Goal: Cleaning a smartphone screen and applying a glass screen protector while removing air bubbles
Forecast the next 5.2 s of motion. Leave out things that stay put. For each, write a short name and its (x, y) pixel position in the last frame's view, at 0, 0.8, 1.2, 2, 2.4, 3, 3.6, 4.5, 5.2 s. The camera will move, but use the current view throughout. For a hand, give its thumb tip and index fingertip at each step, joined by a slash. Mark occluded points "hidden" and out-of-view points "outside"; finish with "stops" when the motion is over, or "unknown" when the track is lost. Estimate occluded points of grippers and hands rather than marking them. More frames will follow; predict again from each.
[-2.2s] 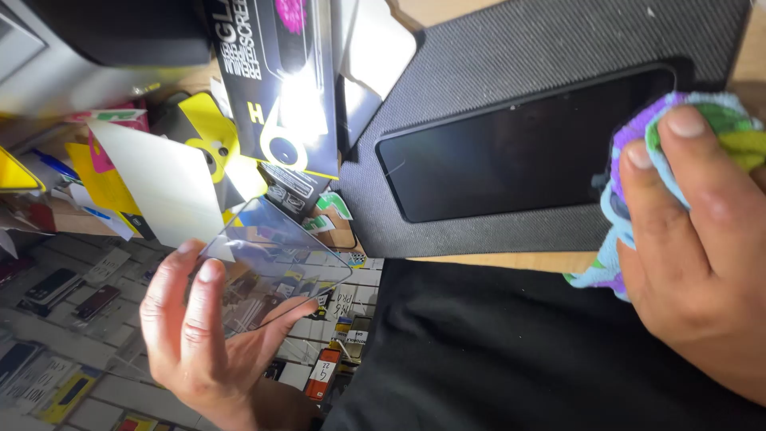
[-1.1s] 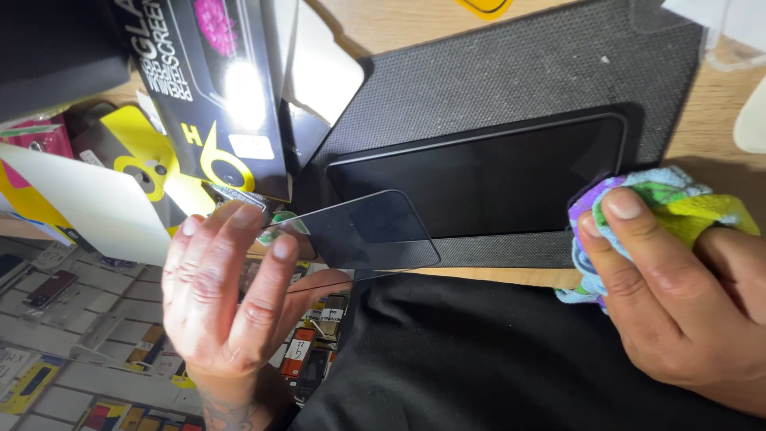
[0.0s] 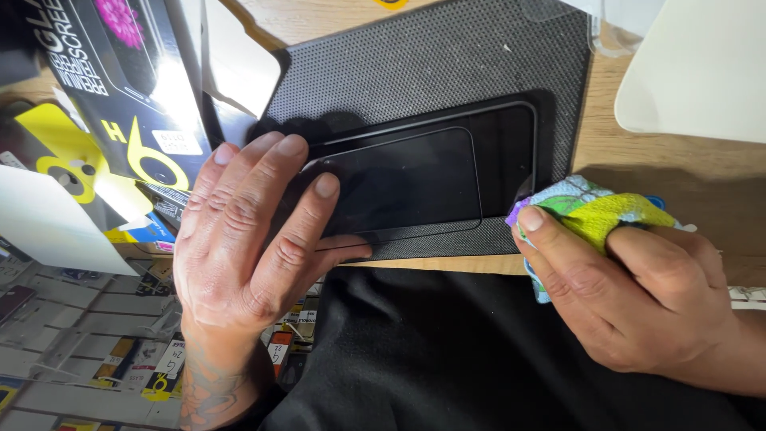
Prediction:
clear glass screen protector: (377, 192) (419, 192) (394, 213) (375, 263) (333, 271) (343, 268) (343, 269) (387, 231) (424, 206)
colorful patterned cleaning cloth: (589, 221) (703, 190) (712, 185) (746, 170) stops
left hand: (369, 247)/(327, 179) (398, 271)/(374, 178) (370, 304)/(367, 181) (329, 374)/(322, 247) (240, 357)/(214, 255) (250, 344)/(214, 259) (276, 316)/(205, 249) (312, 287)/(257, 206) (250, 315)/(204, 258)
right hand: (528, 219)/(530, 219) (643, 223)/(670, 188) unknown

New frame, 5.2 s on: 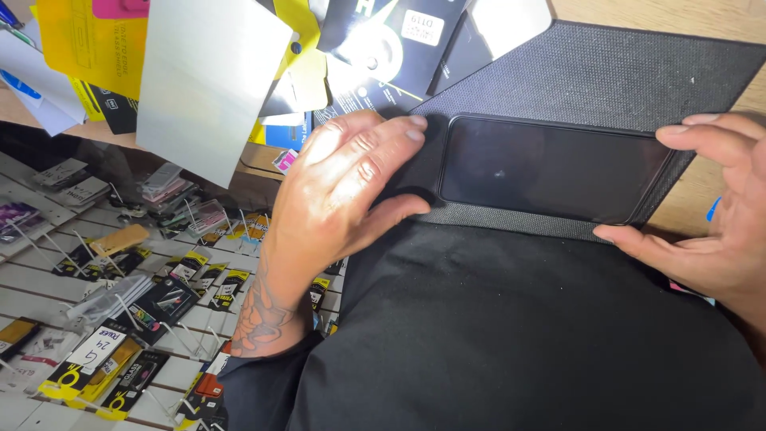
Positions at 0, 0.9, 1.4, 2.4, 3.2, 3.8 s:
left hand: (433, 202)/(419, 131) (445, 187)/(449, 120) (450, 200)/(446, 148) (477, 190)/(469, 154) (458, 182)/(456, 151) (456, 189)/(433, 158)
right hand: (600, 221)/(679, 136) (598, 223)/(677, 131) (596, 223)/(677, 132) (614, 229)/(662, 140) (614, 220)/(680, 136) (614, 221)/(679, 135)

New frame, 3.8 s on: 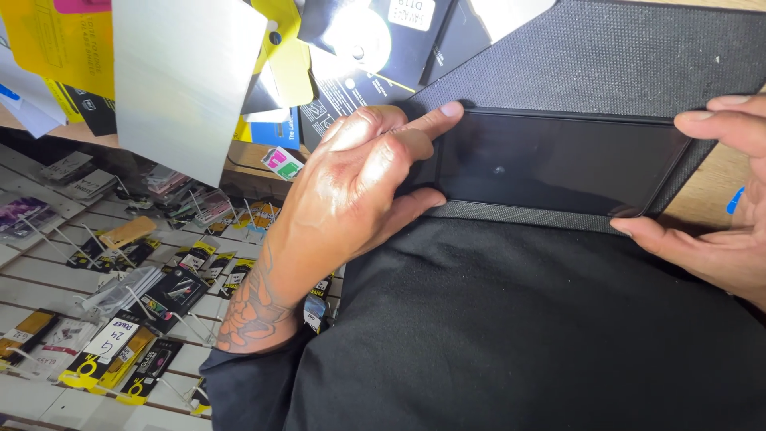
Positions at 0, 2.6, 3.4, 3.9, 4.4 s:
left hand: (445, 188)/(419, 156) (460, 184)/(457, 130) (455, 193)/(450, 149) (456, 186)/(457, 140) (445, 195)/(444, 168)

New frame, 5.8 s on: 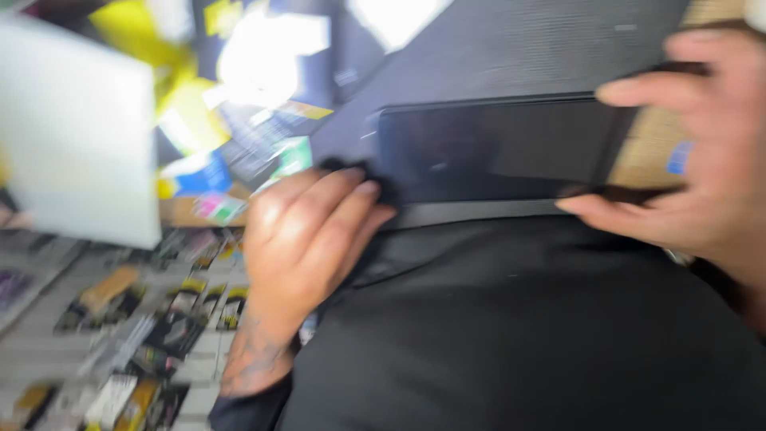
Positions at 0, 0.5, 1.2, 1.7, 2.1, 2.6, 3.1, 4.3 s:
clear glass screen protector: (493, 152) (537, 134) (523, 134) (503, 146) (497, 148) (513, 150) (502, 154) (479, 130)
black smartphone: (496, 150) (496, 150) (496, 150) (506, 143) (497, 150) (514, 157) (502, 164) (525, 187)
left hand: (389, 209)/(368, 189) (409, 200)/(380, 170) (408, 197)/(381, 162) (406, 199)/(375, 165) (407, 227)/(383, 152) (415, 223)/(406, 134) (410, 239)/(402, 190) (439, 235)/(453, 221)
right hand: (567, 194)/(616, 90) (574, 177)/outside (571, 187)/outside (576, 186)/(643, 76) (581, 173)/(639, 95) (581, 171)/(637, 97) (584, 168)/(618, 91) (558, 146)/(557, 157)

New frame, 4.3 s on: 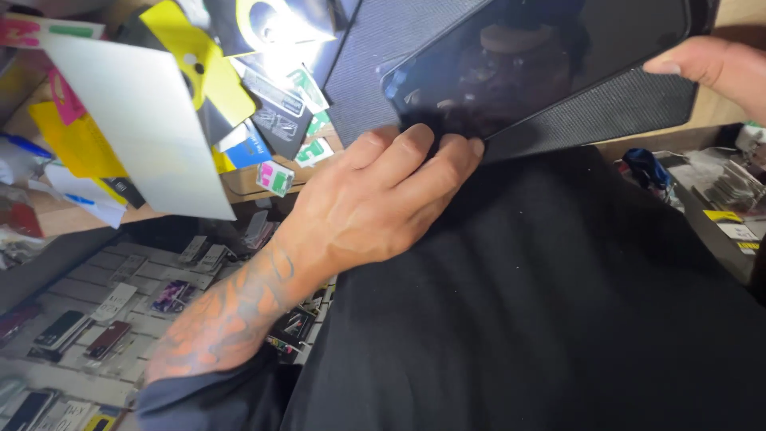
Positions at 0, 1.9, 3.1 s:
clear glass screen protector: (533, 66) (532, 83) (516, 84)
left hand: (456, 164)/(469, 144) (433, 173)/(436, 166) (451, 208)/(383, 125)
right hand: (660, 69)/(663, 84) (691, 106)/(684, 109) (632, 89)/outside

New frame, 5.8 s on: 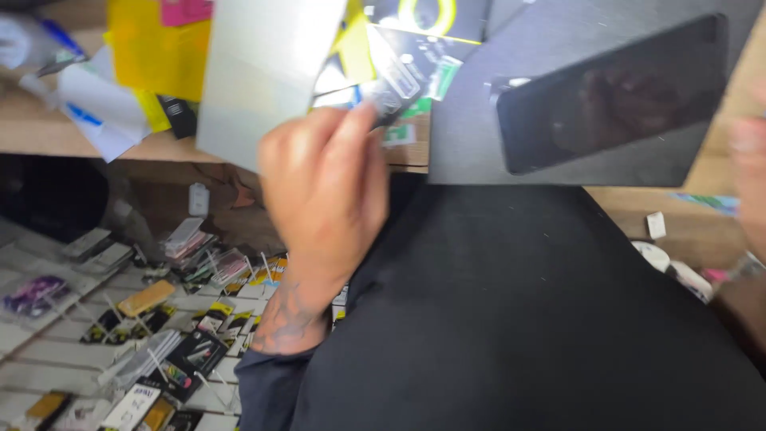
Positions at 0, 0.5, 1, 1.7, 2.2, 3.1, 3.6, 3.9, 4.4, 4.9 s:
small white dust-removal sticker: hidden hidden hidden (556, 123) (563, 126) (551, 128) (554, 134) (557, 111) (563, 95) (545, 117)
left hand: (374, 133)/(367, 107) (345, 179)/(328, 152) (350, 5)/outside (530, 130)/(515, 120) (558, 128)/(563, 127) (541, 159)/(520, 81) (540, 159)/(516, 75) (529, 161)/(504, 75) (528, 153)/(510, 76) (529, 148)/(512, 76)

